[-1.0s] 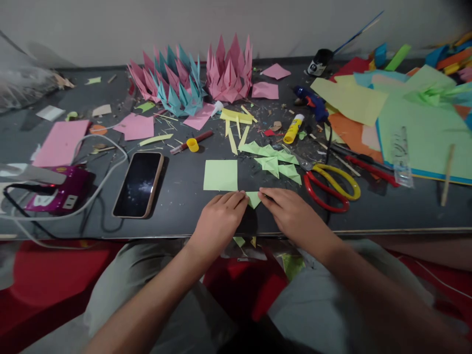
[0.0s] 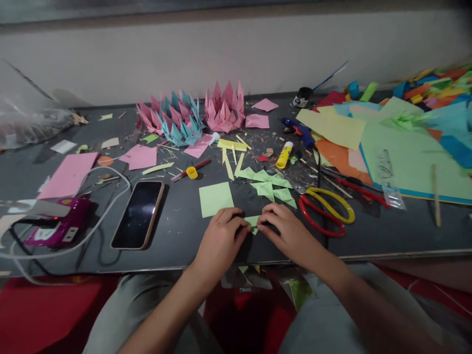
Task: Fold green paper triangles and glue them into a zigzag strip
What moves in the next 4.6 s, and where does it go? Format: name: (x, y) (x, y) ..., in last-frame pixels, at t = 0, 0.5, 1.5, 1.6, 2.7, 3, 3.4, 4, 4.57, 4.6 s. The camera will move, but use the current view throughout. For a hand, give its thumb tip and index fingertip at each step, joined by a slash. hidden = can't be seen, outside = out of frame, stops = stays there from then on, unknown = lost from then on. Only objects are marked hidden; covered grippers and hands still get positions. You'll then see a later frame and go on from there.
small folded green paper triangle: (253, 223) (253, 223) (255, 223) (254, 223) (258, 203) stops
green paper square: (216, 199) (216, 199) (216, 199) (216, 199) (251, 229) (248, 239) (248, 230) (249, 227) stops
left hand: (246, 226)/(248, 228) (245, 222)/(245, 227) (246, 232)/(251, 217) (235, 220)/(238, 204) (254, 257)/(249, 228) (242, 256)/(245, 251) (239, 232)/(238, 235) (238, 223)/(236, 230) (237, 226)/(239, 226) (236, 227)/(239, 225)
right hand: (261, 224)/(260, 227) (260, 220)/(261, 225) (264, 217)/(257, 216) (265, 217)/(256, 214) (265, 229)/(259, 229) (267, 252)/(262, 255) (264, 228)/(275, 240) (262, 222)/(274, 233) stops

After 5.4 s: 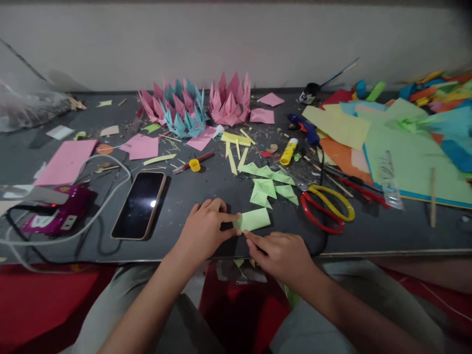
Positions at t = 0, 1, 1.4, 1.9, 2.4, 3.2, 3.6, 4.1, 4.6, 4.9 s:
green paper square: (253, 220) (261, 229) (266, 231) (248, 235) (248, 235) (250, 234) stops
left hand: (235, 229)/(238, 217) (233, 229)/(242, 231) (243, 235)/(248, 221) (232, 222)/(227, 229) (240, 229)/(240, 226) (240, 232)/(244, 227) (239, 233)/(244, 227) (240, 233)/(243, 229) (243, 231)/(247, 226) (245, 234)/(248, 226)
right hand: (253, 239)/(245, 233) (282, 224)/(278, 222) (262, 219)/(267, 223) (257, 224)/(268, 231) (257, 225)/(253, 224) (261, 231)/(249, 226) (260, 231)/(249, 227) (260, 231)/(249, 228) (259, 231)/(249, 227) (258, 232)/(255, 231)

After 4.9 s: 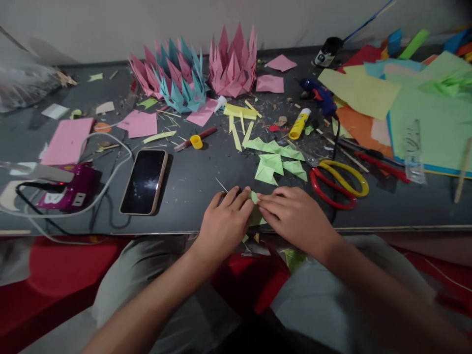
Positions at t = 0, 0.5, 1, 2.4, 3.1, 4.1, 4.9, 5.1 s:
green paper square: (256, 210) (254, 209) (251, 210) (255, 196) (254, 195) (259, 199) (265, 207) (264, 208)
left hand: (249, 210)/(252, 202) (247, 212)/(249, 204) (244, 229)/(245, 208) (250, 209)/(250, 210) (246, 214)/(252, 211) (249, 210)/(249, 208) (256, 211)/(257, 210) (256, 210)/(257, 204)
right hand: (262, 208)/(258, 208) (256, 201)/(250, 194) (253, 204)/(248, 191) (260, 199)/(265, 207) (261, 201)/(265, 205) (273, 205)/(269, 200) (270, 199)/(262, 198) (270, 204)/(260, 203)

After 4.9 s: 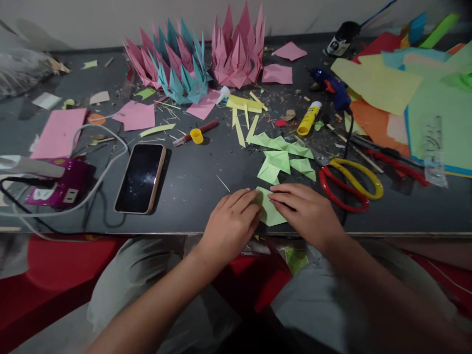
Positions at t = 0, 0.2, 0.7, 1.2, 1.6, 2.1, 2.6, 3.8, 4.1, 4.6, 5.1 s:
green paper square: (270, 207) (268, 209) (269, 210) (269, 209) (270, 208) (264, 207) (264, 205) (266, 199) (266, 199) (268, 206) (265, 206)
left hand: (260, 213)/(261, 211) (260, 212)/(261, 204) (261, 211)/(262, 204) (260, 211)/(260, 205) (264, 220)/(259, 205) (267, 222)/(261, 206) (273, 221)/(264, 204) (272, 221)/(275, 212) (271, 221)/(276, 210) (266, 214)/(273, 208) (265, 217)/(273, 207)
right hand: (276, 199)/(267, 199) (276, 205)/(264, 203) (275, 206)/(262, 203) (277, 208)/(273, 208) (293, 217)/(280, 215) (267, 208)/(270, 208) (265, 206)/(274, 204) (285, 214)/(277, 202) (284, 214)/(276, 202) (277, 233)/(271, 226) (276, 214)/(268, 210)

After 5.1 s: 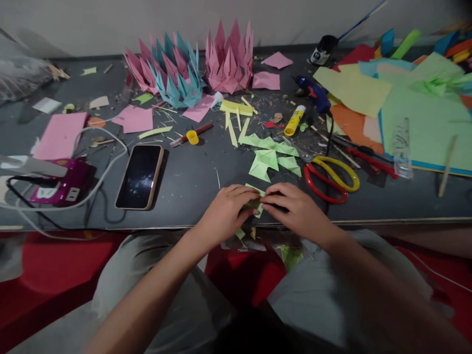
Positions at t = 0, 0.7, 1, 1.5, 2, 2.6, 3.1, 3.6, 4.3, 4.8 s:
green paper square: (256, 200) (255, 200) (257, 201) (258, 199) (258, 198) (260, 197) (245, 193) (254, 207) (262, 211) (262, 212)
left hand: (256, 210)/(263, 201) (246, 213)/(251, 216) (255, 219)/(247, 217) (262, 215)/(252, 213) (264, 213)/(255, 212) (263, 212)/(256, 211) (249, 209)/(251, 210) (251, 195)/(256, 195) stops
right hand: (265, 206)/(258, 204) (271, 206)/(265, 215) (276, 212)/(270, 218) (269, 205)/(270, 208) (268, 204)/(272, 207) (270, 206)/(272, 201) (268, 208)/(260, 203) (265, 215)/(264, 211) (270, 197)/(265, 193) (280, 203)/(265, 202)

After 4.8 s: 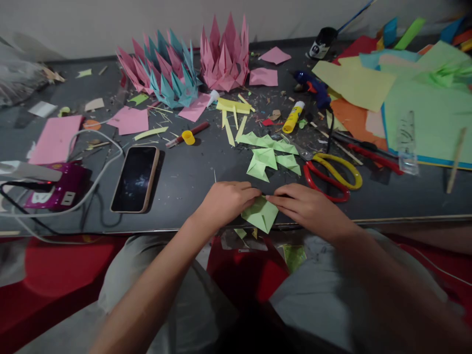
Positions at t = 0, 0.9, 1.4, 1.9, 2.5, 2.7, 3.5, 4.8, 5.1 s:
green paper square: (261, 213) (262, 214) (263, 214) (253, 196) (254, 193) (255, 189) (260, 186) stops
left hand: (253, 196)/(257, 197) (251, 201)/(255, 197) (248, 203)/(258, 196) (242, 198)/(247, 193) (256, 214)/(256, 213) (252, 211)/(255, 209) (266, 207)/(262, 206) (259, 221)/(262, 216) (254, 216)/(259, 203)
right hand: (279, 203)/(264, 203) (276, 206)/(264, 202) (281, 205)/(276, 203) (259, 212)/(258, 213) (270, 212)/(265, 211) (273, 201)/(257, 193) (275, 194)/(274, 199) (275, 192)/(276, 193) (278, 199)/(269, 202)

